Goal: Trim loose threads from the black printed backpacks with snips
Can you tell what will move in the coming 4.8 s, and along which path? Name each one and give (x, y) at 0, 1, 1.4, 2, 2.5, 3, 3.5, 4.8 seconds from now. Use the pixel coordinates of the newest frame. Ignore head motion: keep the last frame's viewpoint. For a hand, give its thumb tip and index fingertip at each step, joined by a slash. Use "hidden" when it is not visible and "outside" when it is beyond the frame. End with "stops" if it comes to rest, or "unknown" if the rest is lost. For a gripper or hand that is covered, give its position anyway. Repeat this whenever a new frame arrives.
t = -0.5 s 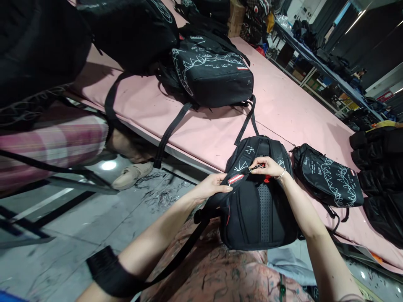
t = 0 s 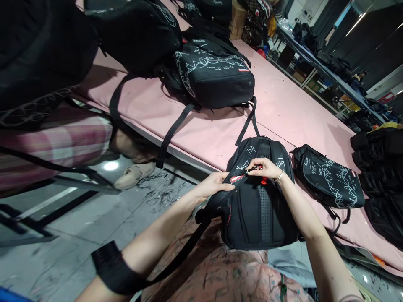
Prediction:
black printed backpack: (260, 197) (260, 198) (261, 198) (261, 198) (262, 198) (262, 199) (263, 199) (269, 198)
thread snips: (254, 169) (252, 170) (253, 169) (256, 164) (255, 164) (250, 168) (252, 172) (264, 191)
left hand: (235, 189)/(239, 183) (238, 189)/(240, 183) (236, 187)/(240, 179) (233, 184)/(238, 172) (234, 184)/(240, 172) (237, 184)/(241, 174) (243, 185)/(246, 172) (261, 192)/(259, 172)
right hand: (248, 176)/(247, 172) (246, 177)/(246, 173) (248, 174)/(247, 170) (252, 168)/(250, 163) (252, 168)/(250, 165) (248, 172)/(245, 168) (250, 174)/(247, 171) (265, 199)/(265, 193)

